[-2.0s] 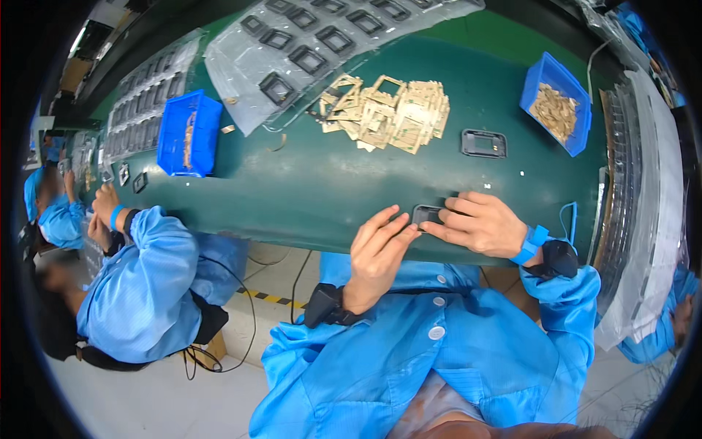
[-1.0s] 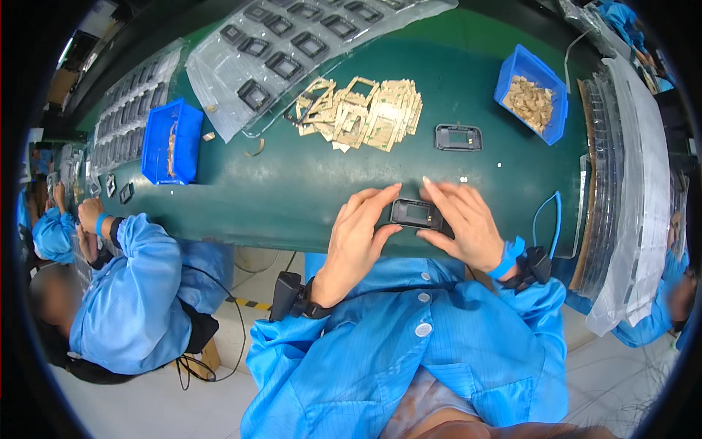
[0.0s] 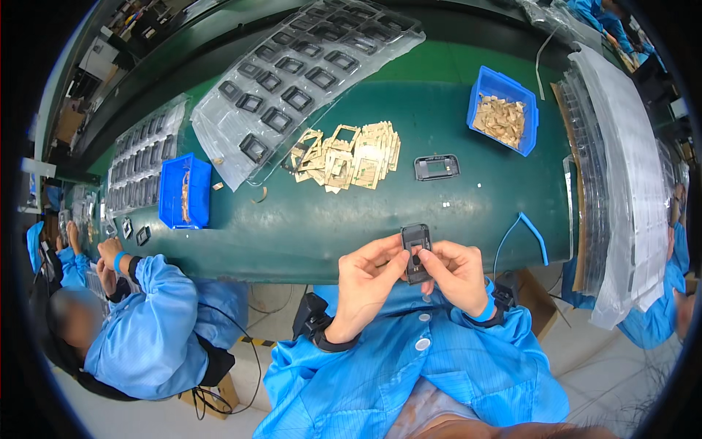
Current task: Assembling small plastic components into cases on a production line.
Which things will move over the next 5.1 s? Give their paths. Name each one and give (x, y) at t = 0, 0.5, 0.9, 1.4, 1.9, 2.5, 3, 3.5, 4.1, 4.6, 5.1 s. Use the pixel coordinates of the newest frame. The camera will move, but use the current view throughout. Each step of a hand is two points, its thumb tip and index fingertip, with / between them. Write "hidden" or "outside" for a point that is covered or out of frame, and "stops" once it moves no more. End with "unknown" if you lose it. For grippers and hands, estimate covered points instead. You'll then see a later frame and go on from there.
left hand: (405, 254)/(406, 234) (400, 247)/(407, 239) (398, 247)/(406, 240) (398, 247)/(409, 241) (401, 241)/(409, 236) (411, 250)/(422, 222) (413, 255)/(419, 220) (415, 257)/(421, 223) (411, 247)/(416, 217) (411, 248)/(417, 218) (410, 240)/(415, 217)
right hand: (422, 255)/(411, 252) (410, 263)/(411, 265) (408, 265)/(412, 268) (410, 265)/(413, 265) (409, 262)/(414, 262) (438, 230)/(423, 210) (438, 235)/(424, 211) (438, 237)/(426, 214) (435, 228)/(421, 209) (435, 230)/(422, 209) (429, 238)/(421, 212)

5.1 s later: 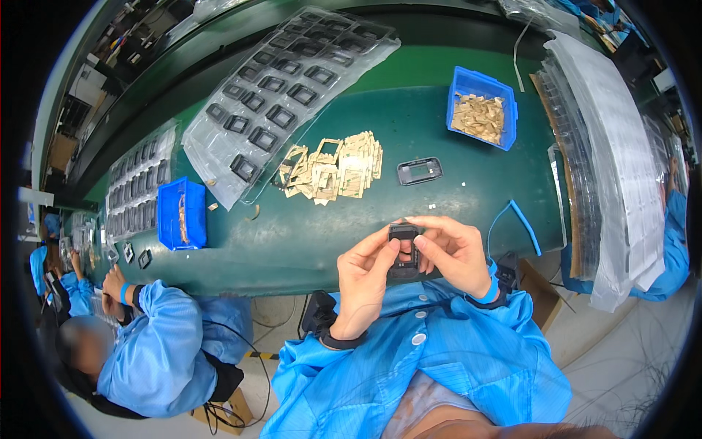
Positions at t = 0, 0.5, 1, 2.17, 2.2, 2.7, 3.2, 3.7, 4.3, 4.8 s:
black plastic case: (405, 249) (400, 254) (394, 235) (407, 235) (406, 235) (408, 253) (405, 254) (406, 247) hidden hidden
black plastic case: (419, 170) (419, 170) (419, 170) (419, 170) (419, 170) (419, 170) (419, 170) (418, 169) (310, 116) (209, 120)
left hand: (399, 244)/(402, 221) (392, 241)/(397, 228) (380, 259)/(368, 236) (397, 256)/(387, 238) (398, 256)/(387, 239) (403, 248)/(404, 233) (398, 243)/(400, 236) (397, 240)/(401, 224) (270, 164)/(272, 148) (233, 149)/(235, 146)
right hand: (417, 241)/(407, 216) (411, 249)/(403, 226) (438, 231)/(436, 217) (421, 242)/(428, 225) (420, 248)/(429, 229) (426, 249)/(427, 240) (416, 247)/(416, 242) (440, 178)/(437, 165) (325, 104)/(325, 97) (222, 115)/(224, 109)

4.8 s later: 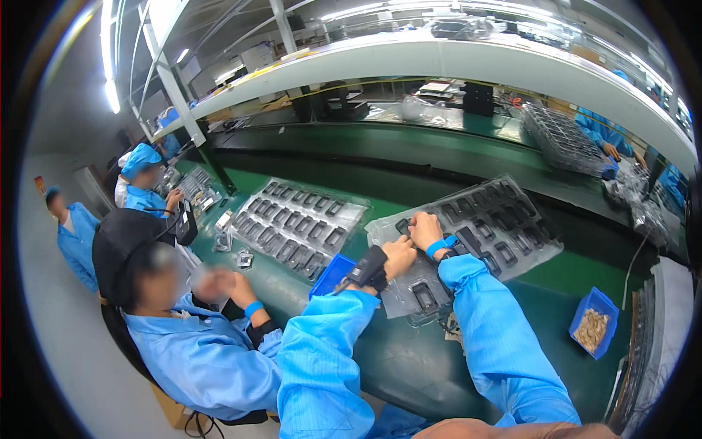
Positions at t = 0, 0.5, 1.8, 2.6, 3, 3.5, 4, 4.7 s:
black plastic case: hidden hidden (403, 209) (471, 393) (487, 403) (486, 403) (485, 404) hidden
tan-backed adhesive frame: hidden hidden hidden hidden hidden (496, 334) (505, 336) (508, 340)
left hand: (405, 261)/(407, 260) (409, 272)/(406, 257) (410, 217)/(400, 216) (471, 397)/(475, 385) (485, 402)/(482, 388) (480, 358)/(485, 341) (477, 419)/(492, 391) (503, 341)/(500, 339)
right hand: (409, 226)/(414, 222) (400, 230)/(407, 230) (426, 218)/(430, 216) (528, 365)/(524, 363) (520, 370)/(521, 362) (499, 342)/(504, 335) (519, 334)/(516, 334) (518, 341)/(516, 342)

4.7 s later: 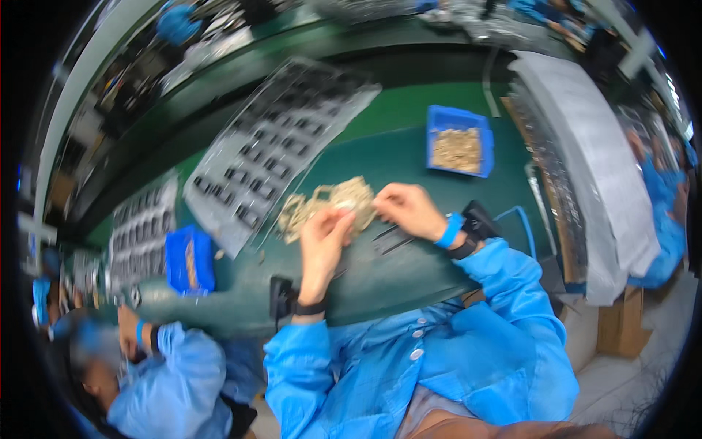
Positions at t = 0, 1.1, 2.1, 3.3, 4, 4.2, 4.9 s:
tan-backed adhesive frame: (360, 209) (397, 281) (400, 283) (405, 280) (386, 280) (387, 280) (382, 282)
open cardboard box: hidden (533, 305) (533, 305) (533, 305) (533, 305) (533, 305) (520, 313)
left hand: (352, 215)/(350, 213) (389, 297)/(385, 294) (396, 294)/(379, 285) (395, 287)/(396, 275) (374, 284)/(377, 279) (370, 294)/(380, 282) (380, 291)/(374, 280)
right hand: (373, 204)/(373, 206) (415, 293)/(419, 287) (418, 282)/(425, 267) (421, 280)/(424, 275) (404, 288)/(411, 282) (400, 297)/(405, 287) (498, 319)/(501, 319)

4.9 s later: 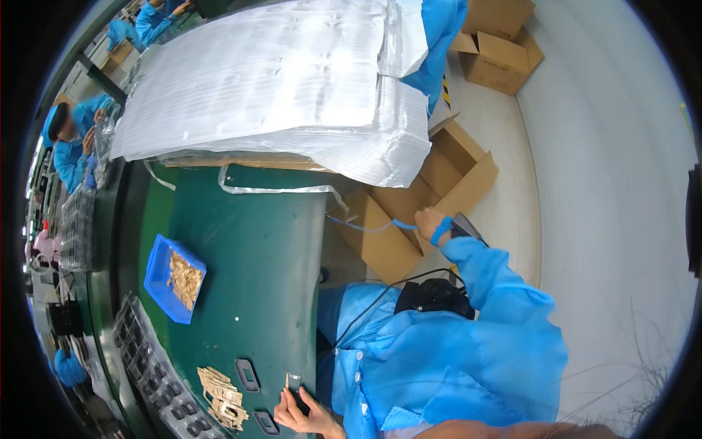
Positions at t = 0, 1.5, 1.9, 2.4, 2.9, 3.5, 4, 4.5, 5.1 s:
tan-backed adhesive frame: (292, 384) (290, 380) (288, 364) (270, 345) (284, 371) (278, 377) (285, 372) (286, 360) (283, 366)
open cardboard box: (422, 198) (404, 194) stops
left hand: (300, 388)/(286, 392) (296, 385)/(285, 389) (302, 360)/(290, 369) (281, 340)/(269, 348) (292, 375)/(282, 379) (284, 377)/(276, 382) (290, 375)/(280, 378) (288, 366)/(280, 366) (283, 377)/(278, 381)
right hand: (417, 225)/(418, 221) (351, 249)/(351, 243) (348, 287)/(345, 282) (336, 362)/(333, 365) (351, 356)/(344, 354) (296, 335)/(294, 329) (272, 318)/(267, 313) (271, 315)/(266, 310) (272, 322)/(265, 315)

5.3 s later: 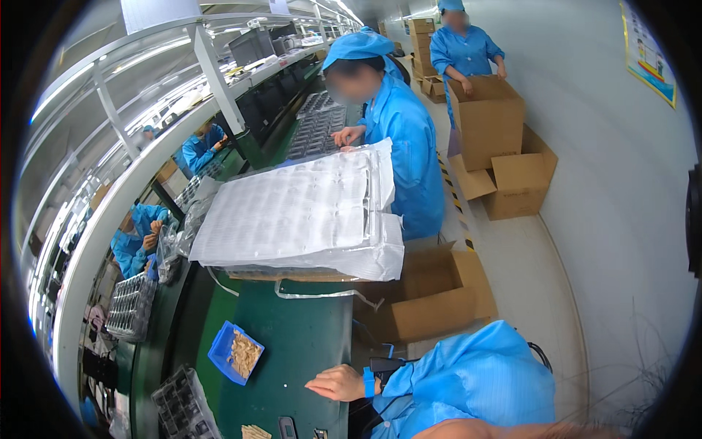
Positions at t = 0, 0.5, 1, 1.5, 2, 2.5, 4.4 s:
tan-backed adhesive frame: (320, 434) (323, 436) (320, 434) outside outside outside (328, 434)
right hand: (313, 389)/(308, 384) (313, 387)/(310, 384) (325, 436)/(306, 427) (333, 435)/(319, 431) outside/(318, 435) outside/(321, 438) (334, 427)/(326, 421)

